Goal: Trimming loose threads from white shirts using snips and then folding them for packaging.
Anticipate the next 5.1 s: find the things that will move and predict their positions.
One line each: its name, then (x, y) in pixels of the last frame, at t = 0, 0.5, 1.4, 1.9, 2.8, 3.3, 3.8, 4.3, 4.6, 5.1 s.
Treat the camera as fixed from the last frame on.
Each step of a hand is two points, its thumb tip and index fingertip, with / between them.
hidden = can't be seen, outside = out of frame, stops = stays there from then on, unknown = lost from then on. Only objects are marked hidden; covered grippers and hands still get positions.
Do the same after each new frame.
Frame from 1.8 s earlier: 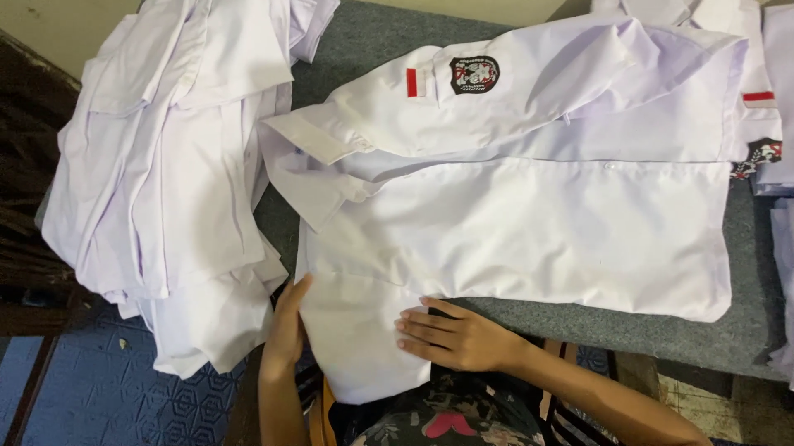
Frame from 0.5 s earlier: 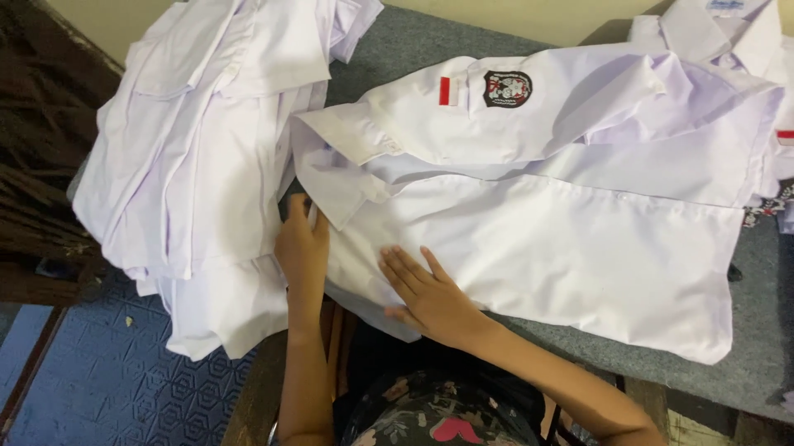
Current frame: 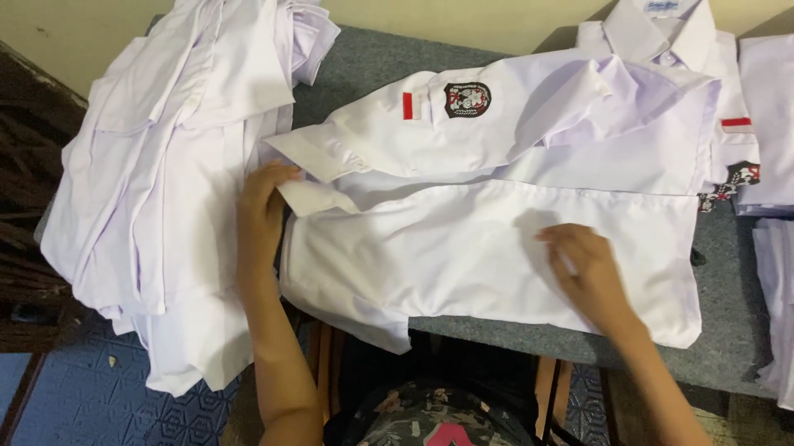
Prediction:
left hand: (284, 185)/(299, 179) (283, 145)/(273, 173) (306, 162)/(301, 168) (322, 160)/(309, 152) (314, 201)/(285, 200) (296, 193)/(282, 181) (296, 208)/(269, 197) (314, 273)/(276, 248) (300, 282)/(267, 247) (315, 275)/(283, 237)
right hand: (547, 252)/(542, 252) (667, 255)/(696, 248) (696, 261)/(724, 255) (692, 253)/(713, 244) (704, 253)/(714, 255) (691, 253)/(700, 250) (695, 270)/(704, 270) (670, 345)/(700, 364) (671, 357)/(689, 381) (667, 334)/(688, 304)

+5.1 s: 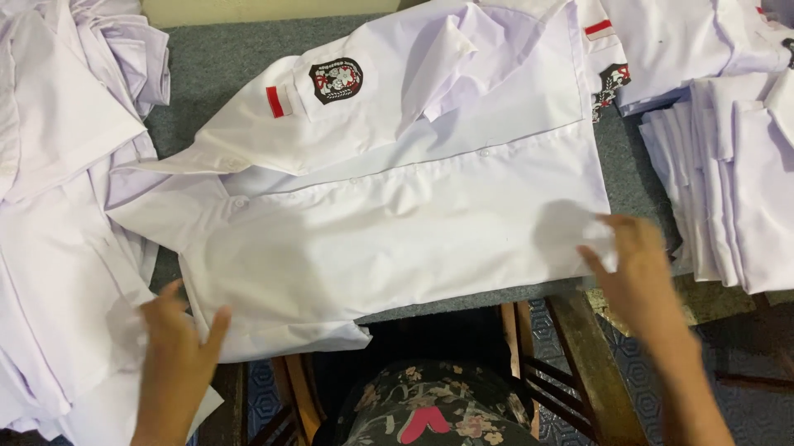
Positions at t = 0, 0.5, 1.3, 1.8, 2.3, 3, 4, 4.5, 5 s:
left hand: (231, 312)/(184, 283) (370, 245)/(377, 211) (372, 236)/(365, 194) (373, 237)/(367, 195) (418, 259)/(420, 220) stops
right hand: (583, 252)/(594, 218) (380, 289)/(373, 248) (480, 259)/(477, 218) (570, 221)/(572, 191) (567, 228)/(612, 185) (600, 237)/(611, 235) (448, 276)/(436, 244) (463, 231)/(457, 196) (529, 186)/(549, 155)

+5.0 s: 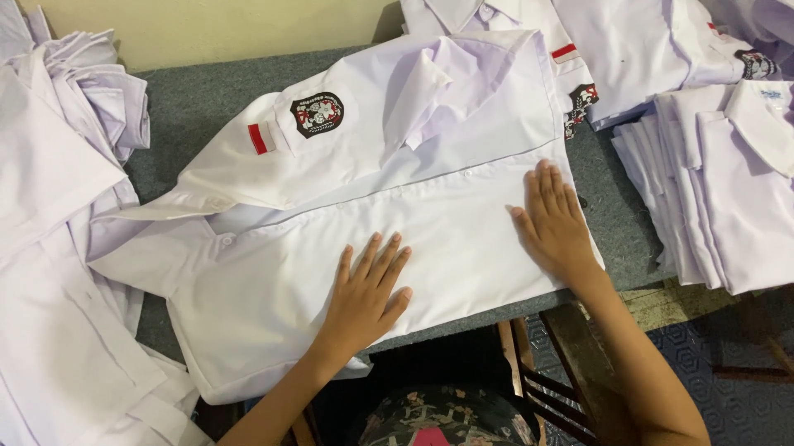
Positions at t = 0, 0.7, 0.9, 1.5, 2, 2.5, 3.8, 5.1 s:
left hand: (409, 291)/(410, 250) (409, 291)/(410, 250) (409, 291)/(410, 250) (410, 291)/(401, 246) (410, 292)/(398, 244) (366, 290)/(358, 249) (271, 283)/(262, 247) (276, 283)/(259, 243)
right hand: (511, 206)/(527, 175) (521, 186)/(534, 156) (526, 183)/(543, 154) (422, 274)/(414, 233) (480, 267)/(480, 225) (538, 247)/(549, 214) (389, 294)/(363, 267) (508, 202)/(516, 163)

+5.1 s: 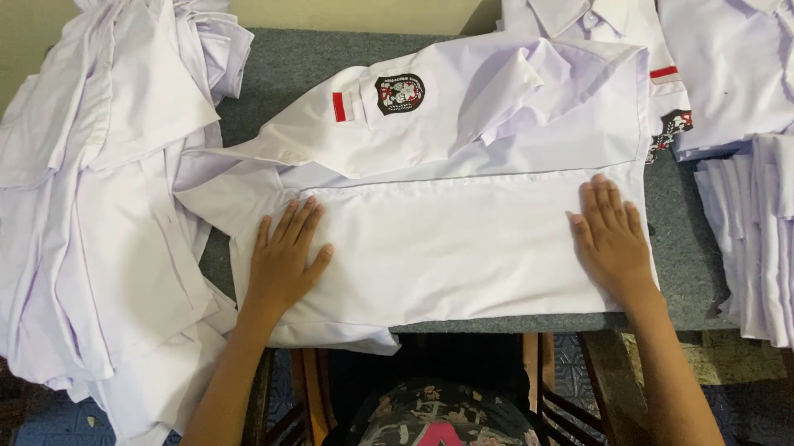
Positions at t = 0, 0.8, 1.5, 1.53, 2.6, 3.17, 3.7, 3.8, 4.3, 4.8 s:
left hand: (328, 248)/(319, 207) (404, 252)/(409, 218) (407, 258)/(408, 221) (407, 257)/(408, 221) (357, 228)/(368, 205) (339, 226)/(351, 201) stops
right hand: (572, 216)/(587, 179) (425, 297)/(409, 264) (472, 304)/(469, 312) (467, 299)/(460, 300) (413, 301)/(397, 282) (386, 379)/(345, 317) (349, 383)/(330, 351) (348, 382)/(341, 362) (342, 321)/(324, 297) (443, 248)/(432, 216)

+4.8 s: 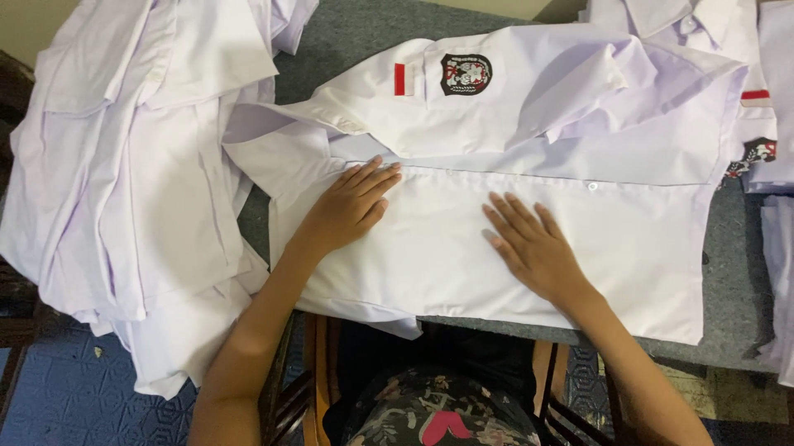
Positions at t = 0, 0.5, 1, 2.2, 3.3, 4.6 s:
left hand: (384, 203)/(401, 178) (347, 227)/(355, 192) (313, 242)/(287, 201) (397, 215)/(396, 179) stops
right hand: (490, 245)/(482, 209) (598, 240)/(608, 201) (613, 252)/(653, 209) (422, 235)/(420, 228) (492, 197)/(495, 193) (436, 261)/(442, 255)

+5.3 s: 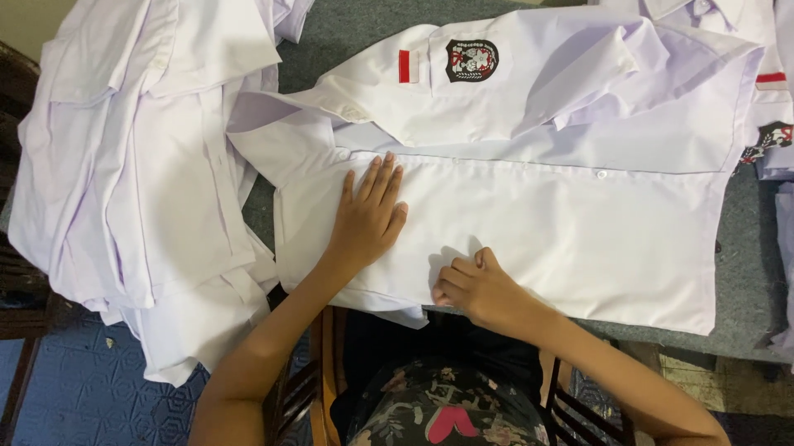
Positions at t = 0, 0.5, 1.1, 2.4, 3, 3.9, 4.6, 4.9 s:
right hand: (437, 300)/(445, 295) (424, 309)/(429, 301) (442, 328)/(460, 334) (455, 328)/(453, 306) (459, 351)/(439, 310) (482, 253)/(482, 242) (442, 247)/(446, 244) (447, 236)/(446, 236)

